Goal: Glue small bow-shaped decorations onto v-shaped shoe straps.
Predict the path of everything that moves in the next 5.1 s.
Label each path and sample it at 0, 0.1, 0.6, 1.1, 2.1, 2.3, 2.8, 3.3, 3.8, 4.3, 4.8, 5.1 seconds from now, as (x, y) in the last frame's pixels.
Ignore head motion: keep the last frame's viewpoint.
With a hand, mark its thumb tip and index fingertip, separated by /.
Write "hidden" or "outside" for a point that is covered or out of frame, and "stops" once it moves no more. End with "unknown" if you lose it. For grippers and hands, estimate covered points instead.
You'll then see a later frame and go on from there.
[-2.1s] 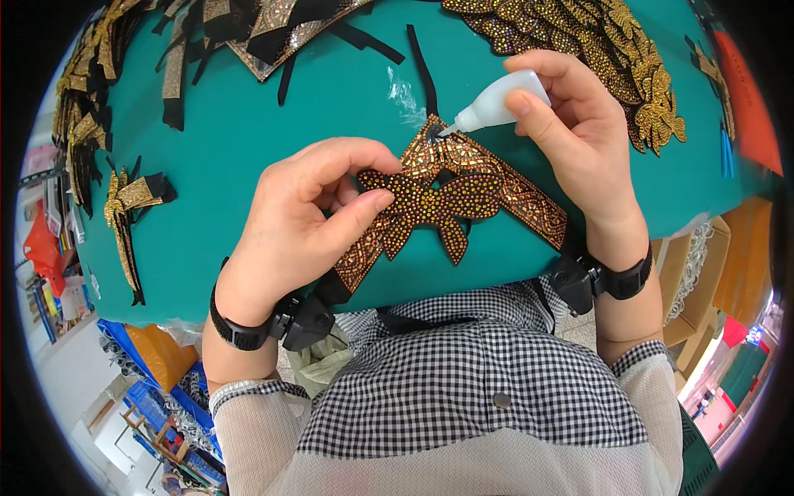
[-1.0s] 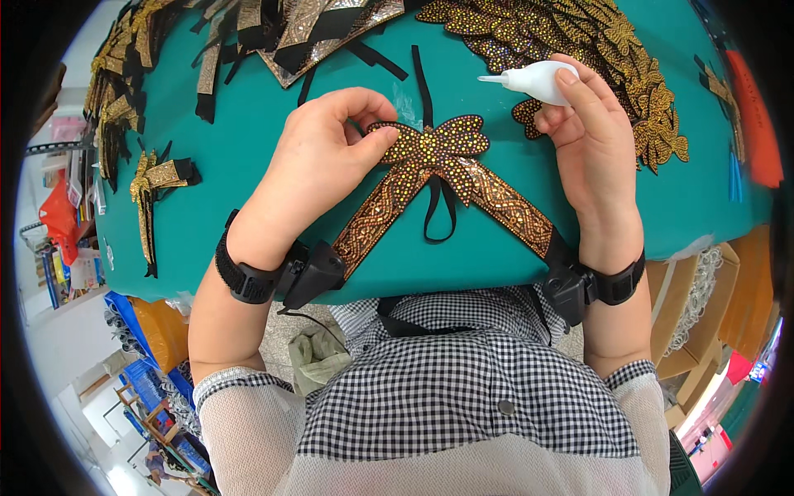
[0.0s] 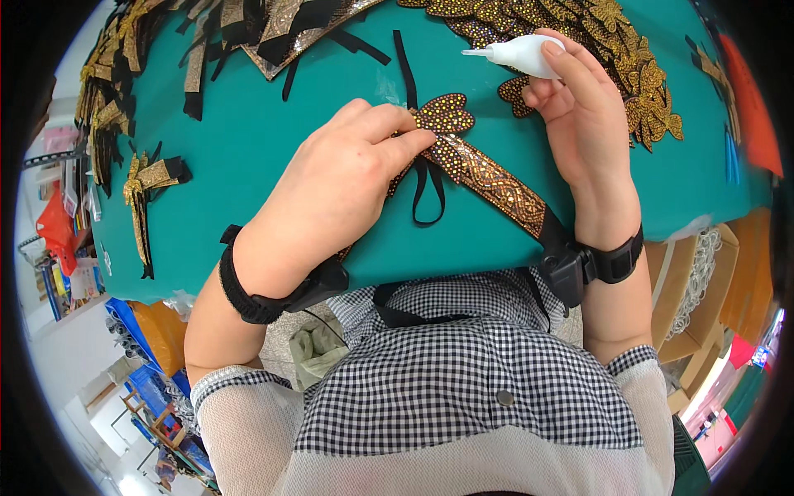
white glue bottle: (524, 55) (525, 54) (527, 52) (531, 53) (556, 51) (553, 53) (549, 59) (554, 64) (556, 64) (550, 52) (544, 44) (554, 45)
gold rhinestone bow: (419, 124) (421, 122) (418, 122) (415, 128) (369, 139) (371, 134) (367, 137) (367, 137) (367, 137) (367, 137) (367, 137) (347, 130)
gold V-shaped shoe strap: (437, 148) (437, 148) (437, 148) (437, 148) (376, 166) (375, 156) (392, 161) (392, 161) (392, 161) (392, 161) (375, 155) (357, 158)
left hand: (385, 160)/(426, 134) (385, 160)/(429, 134) (380, 158)/(428, 135) (375, 195)/(367, 152) (330, 230)/(299, 197) (342, 227)/(313, 180) (410, 220)/(385, 149) (420, 240)/(390, 154) (430, 247)/(390, 153) (420, 229)/(387, 141) (340, 217)/(315, 188) (319, 226)/(284, 203)
right hand: (555, 47)/(536, 34) (556, 47)/(537, 35) (556, 46)/(538, 32) (556, 44)/(539, 31) (583, 44)/(561, 30) (581, 46)/(557, 30) (577, 49)/(550, 33) (581, 51)/(555, 33) (584, 53)/(558, 35) (579, 45)/(552, 30) stops

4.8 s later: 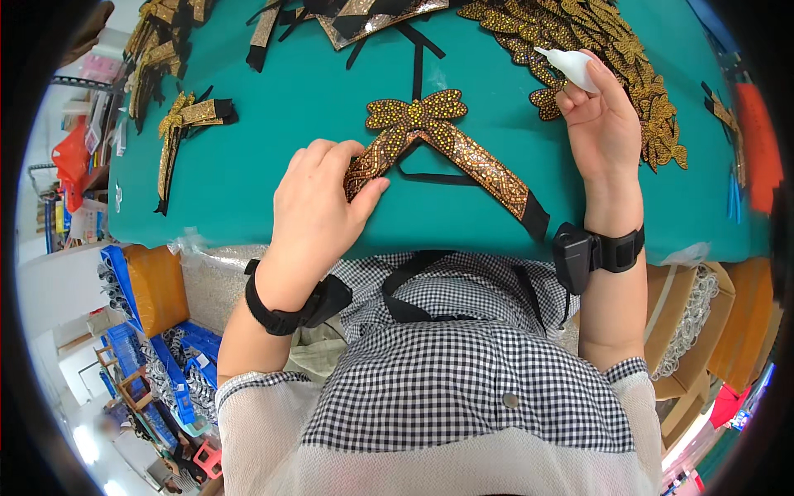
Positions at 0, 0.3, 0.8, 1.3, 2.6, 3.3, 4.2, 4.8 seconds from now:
white glue bottle: (572, 67) (579, 69) (581, 73) (587, 75) (574, 79) (535, 104) (415, 129) (411, 124)
gold rhinestone bow: (416, 114) (404, 98) (384, 112) (261, 90) (176, 117) stops
gold V-shaped shoe strap: (418, 131) (408, 123) (389, 145) (269, 112) (179, 125) stops
left hand: (373, 183)/(358, 150) (356, 180)/(332, 149) (326, 203)/(295, 170) (242, 189)/(206, 164) (170, 163)/(152, 151) (538, 128)/(541, 110) (425, 135)/(425, 124) (427, 134)/(425, 126)
right hand: (598, 67)/(579, 53) (603, 67)/(583, 53) (603, 68)/(584, 56) (605, 73)/(586, 56) (602, 78)/(589, 64) (550, 143)/(548, 116) (658, 436)/(686, 408) (682, 433)/(707, 409)

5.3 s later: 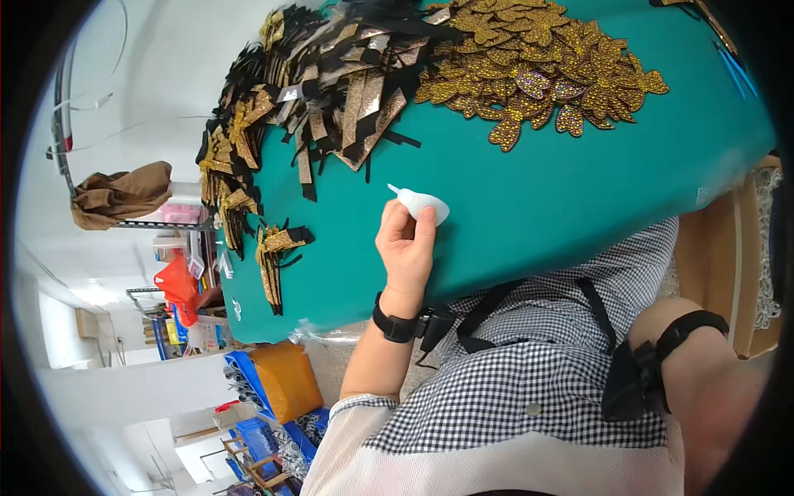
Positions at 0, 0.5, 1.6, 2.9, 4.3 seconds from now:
white glue bottle: (422, 206) (421, 202) (509, 78) (492, 70) (528, 39)
left hand: (424, 210)/(423, 201) (430, 207)/(427, 202) (400, 117)/(393, 107) (316, 37)/(310, 23) (438, 235)/(430, 244)

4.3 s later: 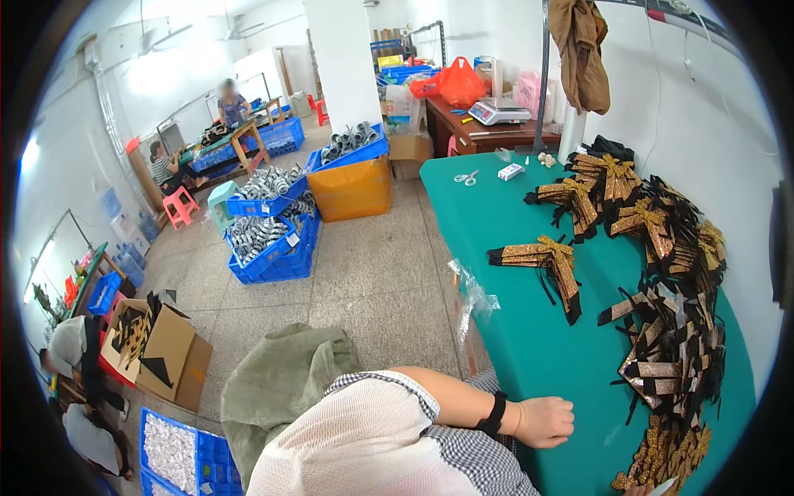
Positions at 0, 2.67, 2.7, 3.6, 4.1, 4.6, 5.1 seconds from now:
white glue bottle: (664, 487) (661, 495) (661, 495) (652, 495) (651, 469) (646, 487) (646, 493)
left hand: (562, 440)/(556, 434) (562, 438)/(556, 433) (562, 438)/(556, 433) (558, 435)/(556, 430) (557, 424)/(554, 415) (553, 437)/(551, 427) (556, 430)/(552, 428)
right hand: outside/(657, 488) outside outside outside/(661, 487) (649, 481)/(650, 474) outside/(649, 489) outside/(653, 493)

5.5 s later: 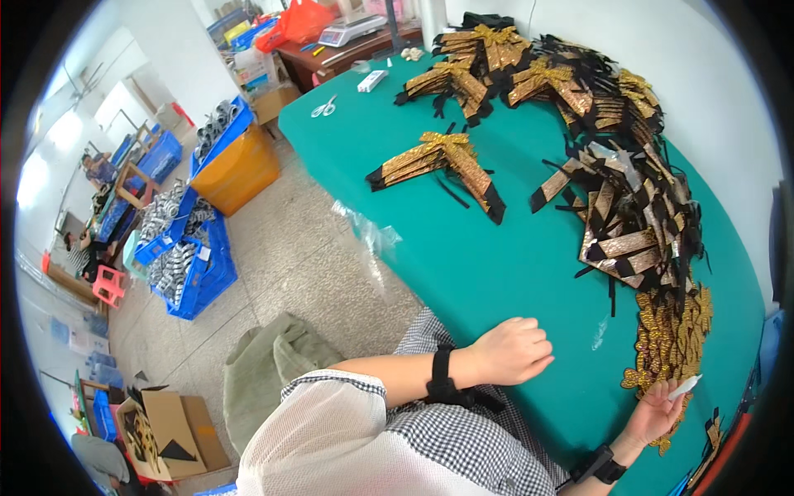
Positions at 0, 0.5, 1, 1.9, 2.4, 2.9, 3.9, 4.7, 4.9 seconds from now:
white glue bottle: (684, 388) (694, 398) (675, 410) (673, 415) (676, 418) (687, 402) (632, 385) (647, 394) (646, 394)
gold V-shaped shoe strap: hidden hidden hidden (682, 209) (714, 190) (595, 338) stops
left hand: (548, 356)/(536, 355) (538, 336)/(536, 333) (675, 262)/(676, 259) (703, 212)/(697, 205) (647, 183)/(649, 190) (534, 328)/(551, 309) (533, 421)/(534, 422) (308, 236)/(308, 235) (324, 220)/(325, 212)
right hand: (680, 393)/(684, 375) (689, 411)/(690, 395) (675, 421)/(675, 409) (674, 423)/(673, 415) (673, 428)/(673, 420) (682, 415)/(679, 410) (633, 401)/(628, 391) (643, 405)/(639, 392) (641, 405)/(638, 392)

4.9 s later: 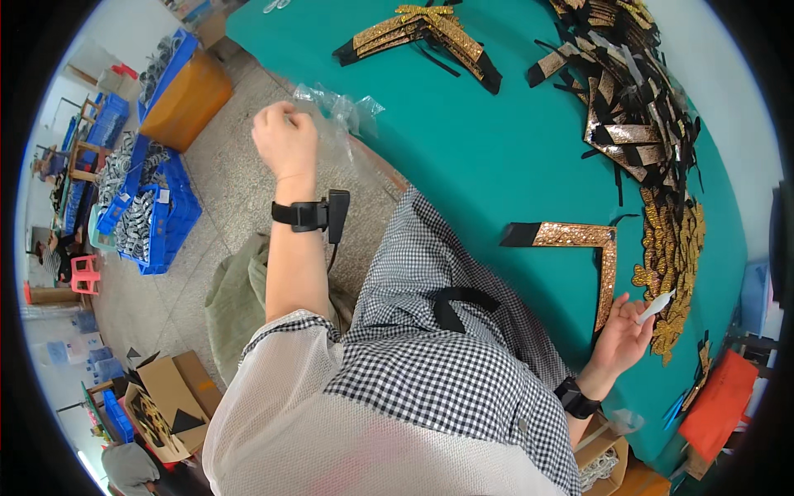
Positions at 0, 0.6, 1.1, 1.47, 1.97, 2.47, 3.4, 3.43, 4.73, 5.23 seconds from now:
white glue bottle: (656, 306) (656, 312) (653, 312) (651, 309) (650, 307) (648, 303) (647, 295) (648, 296) (653, 316) (650, 322)
strip of clear tape: hidden (306, 153) (303, 143) (301, 136) (344, 170) (354, 173) (319, 186) (318, 186) (318, 164) hidden
left hand: (287, 113)/(288, 104) (302, 136)/(303, 132) (300, 124)/(297, 121) (290, 137)/(291, 131) (312, 152)/(320, 144) (334, 188)/(341, 181) (287, 170)/(288, 173) (284, 168)/(285, 171) (301, 114)/(298, 113) (354, 125)/(330, 120)

